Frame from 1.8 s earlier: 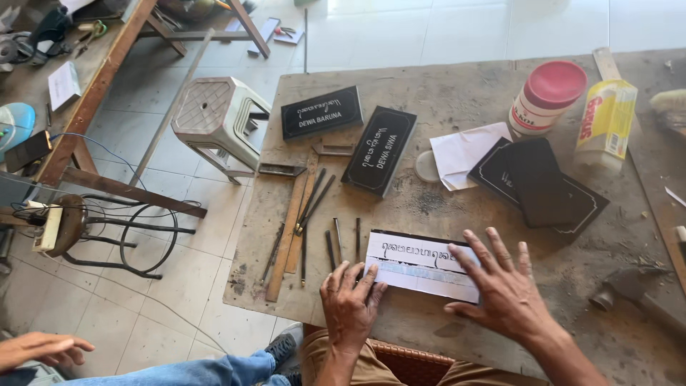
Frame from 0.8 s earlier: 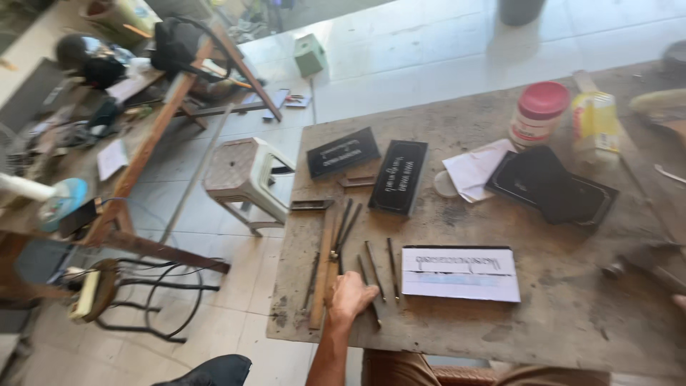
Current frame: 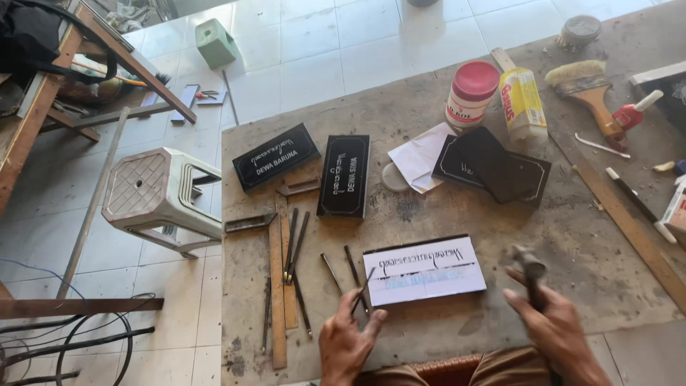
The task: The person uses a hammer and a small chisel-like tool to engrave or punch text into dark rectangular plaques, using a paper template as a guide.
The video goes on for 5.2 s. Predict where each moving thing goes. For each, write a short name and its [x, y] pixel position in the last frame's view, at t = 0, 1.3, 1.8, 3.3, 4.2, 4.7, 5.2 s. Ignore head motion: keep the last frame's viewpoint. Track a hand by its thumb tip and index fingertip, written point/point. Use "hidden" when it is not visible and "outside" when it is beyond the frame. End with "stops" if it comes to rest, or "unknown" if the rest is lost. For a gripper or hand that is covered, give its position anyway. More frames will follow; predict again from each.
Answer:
claw hammer with dark handle: [535, 287] [550, 259] [557, 269] [533, 254] [518, 255] [507, 253] [489, 256]
thin dark metal chisel: [362, 289] [372, 275] hidden hidden [416, 263] [414, 260] [414, 257]
dark plaque covered with white paper template: [423, 270] [423, 270] [407, 264] [411, 269] stops
left hand: [377, 309]/[358, 292] [387, 276]/[386, 273] [421, 299]/[421, 271] [419, 267]/[409, 247] [418, 263]/[407, 270] [421, 263]/[410, 255] [428, 264]/[410, 246]
right hand: [509, 297]/[510, 274] [522, 295]/[528, 265] [531, 307]/[536, 271] [468, 276]/[471, 242] [461, 270]/[463, 235] [455, 266]/[457, 232] [442, 260]/[447, 226]

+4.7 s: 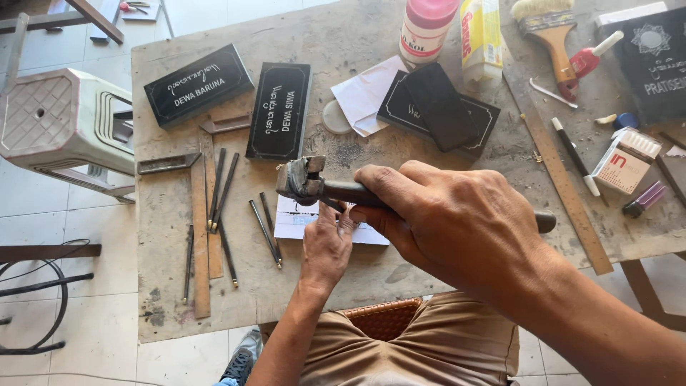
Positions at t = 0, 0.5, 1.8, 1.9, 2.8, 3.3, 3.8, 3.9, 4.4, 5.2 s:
claw hammer with dark handle: [381, 197] [382, 193] [394, 202] [395, 201] [395, 198] [400, 196] [402, 198] [398, 196] [398, 203] [406, 187]
thin dark metal chisel: [337, 206] [339, 201] [336, 207] [338, 206] [335, 205] [337, 204] [344, 206] [343, 204] [343, 209] [251, 239]
left hand: [352, 210]/[341, 201] [358, 211]/[341, 191] [356, 213]/[344, 205] [356, 213]/[343, 201] [355, 212]/[343, 199] [355, 211]/[345, 206] [361, 214]/[345, 191] [361, 214]/[349, 199] [360, 217]/[350, 204] [277, 229]/[273, 229]
right hand: [360, 214]/[368, 174] [353, 207]/[364, 168] [373, 218]/[374, 177] [374, 219]/[377, 177] [376, 218]/[380, 175] [376, 210]/[381, 166] [382, 212]/[385, 170] [379, 212]/[384, 170] [378, 217]/[384, 177] [403, 218]/[407, 172]

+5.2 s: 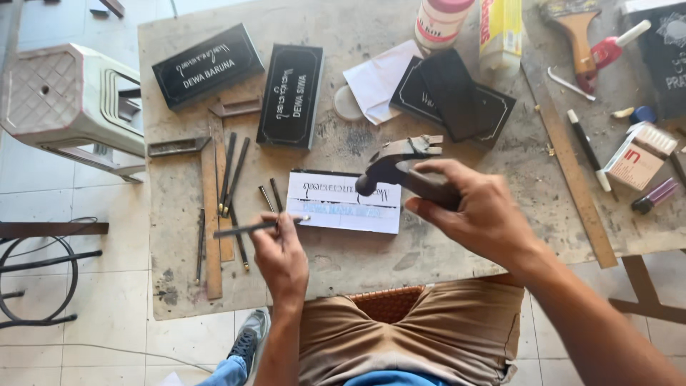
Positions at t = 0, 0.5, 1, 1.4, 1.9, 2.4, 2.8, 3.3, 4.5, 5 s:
claw hammer with dark handle: [416, 180] [410, 181] [431, 225] [434, 213] [430, 209] [430, 208] [425, 209] [419, 209] [418, 214] [387, 208]
thin dark metal chisel: [260, 226] [289, 226] [336, 217] hidden hidden hidden hidden hidden hidden hidden
left hand: [286, 216]/[281, 216] [315, 217]/[310, 221] [367, 220]/[360, 218] [352, 243]/[352, 201] [350, 225]/[345, 196] [350, 229]/[349, 218] [356, 221]/[350, 226] [361, 220]/[354, 215] [352, 222]/[349, 224] [345, 237]/[347, 231]
right hand: [412, 210]/[417, 165] [403, 204]/[404, 186] [403, 239]/[416, 210] [405, 221]/[410, 191] [406, 212]/[411, 187] [399, 219]/[408, 189] [394, 221]/[400, 187] [388, 219]/[401, 190] [388, 224]/[396, 194] [369, 213]/[371, 188]

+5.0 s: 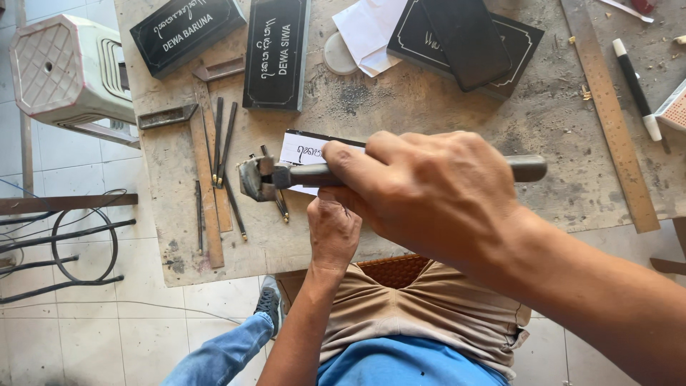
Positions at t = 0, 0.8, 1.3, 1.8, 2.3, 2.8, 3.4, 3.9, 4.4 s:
claw hammer with dark handle: [364, 174] [361, 188] [432, 181] [415, 168] [533, 217] [547, 218] [530, 200] [515, 178] [511, 168]
thin dark metal chisel: hidden hidden hidden hidden [386, 149] [404, 168] [407, 159] stops
dark plaque covered with white paper template: [334, 167] [334, 167] [343, 170] [348, 183] stops
left hand: [343, 204]/[343, 198] [354, 201]/[350, 204] [274, 181]/[274, 162] [278, 210]/[285, 211] [362, 174]/[368, 159] [377, 170]/[370, 175] [367, 167]/[375, 173] [364, 166]/[375, 173] [372, 171]/[373, 173]
right hand: [342, 181]/[345, 151] [337, 196]/[339, 157] [406, 183]/[412, 183] [394, 171]/[395, 162] [501, 232]/[507, 213] [516, 215]/[534, 227] [502, 204]/[514, 211] [487, 189]/[500, 197] [489, 180]/[498, 186]

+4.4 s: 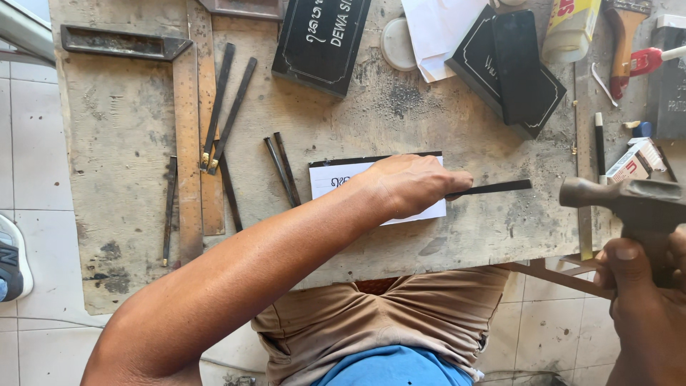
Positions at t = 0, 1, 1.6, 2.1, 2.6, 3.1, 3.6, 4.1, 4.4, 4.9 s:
claw hammer with dark handle: [646, 231] [646, 223] [616, 252] [639, 225] [623, 214] [596, 201] [608, 215] [618, 207] [635, 202] [651, 246]
thin dark metal chisel: [490, 189] [494, 176] [418, 194] [406, 188] hidden hidden hidden [361, 204] [396, 191] [443, 194]
dark plaque covered with white paper template: [377, 191] [377, 191] [377, 191] [377, 191] [377, 191] [377, 191] [377, 191] [389, 186] [426, 185] [426, 185]
left hand: [444, 192]/[441, 193] [458, 186]/[445, 190] [441, 199]/[443, 193] [457, 186]/[448, 195] [371, 178]/[368, 180] [401, 186]/[402, 182] [409, 204]/[413, 192] [374, 228]/[357, 189] [415, 200]/[414, 185] [464, 208]/[457, 196]
right hand: [619, 236]/[619, 241] [612, 227]/[608, 235] [593, 251]/[600, 225] [624, 217]/[631, 208] [615, 204]/[609, 200] [584, 185]/[589, 196] [582, 208]/[596, 201] [595, 226]/[591, 187] [616, 234]/[613, 197] [640, 262]/[638, 230]

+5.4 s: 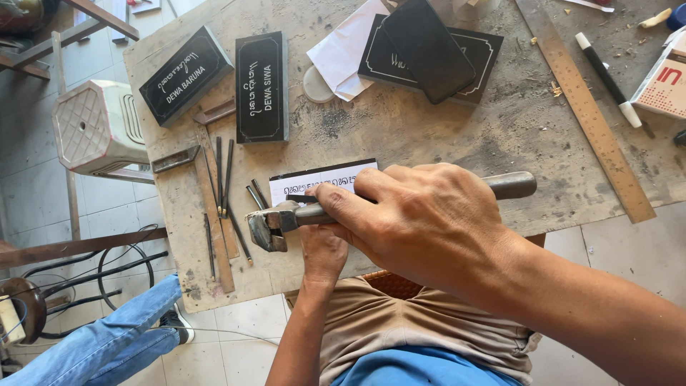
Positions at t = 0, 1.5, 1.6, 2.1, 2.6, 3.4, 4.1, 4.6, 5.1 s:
claw hammer with dark handle: [364, 208] [357, 192] [364, 193] [365, 204] [352, 203] [359, 196] [347, 198] [333, 191] [335, 184]
left hand: [336, 219]/[344, 207] [346, 215]/[340, 216] [347, 217]/[341, 215] [346, 219]/[340, 214] [343, 205]/[329, 192] [334, 211]/[328, 201] [336, 217]/[332, 204] [341, 212]/[340, 212] [337, 215]/[338, 214]
right hand: [335, 216]/[330, 184] [336, 187]/[331, 173] [339, 186]/[342, 180] [341, 203]/[338, 187] [310, 225]/[321, 188] [324, 213]/[328, 180] [307, 208]/[315, 182] [289, 204]/[305, 180] [304, 182]/[322, 180]

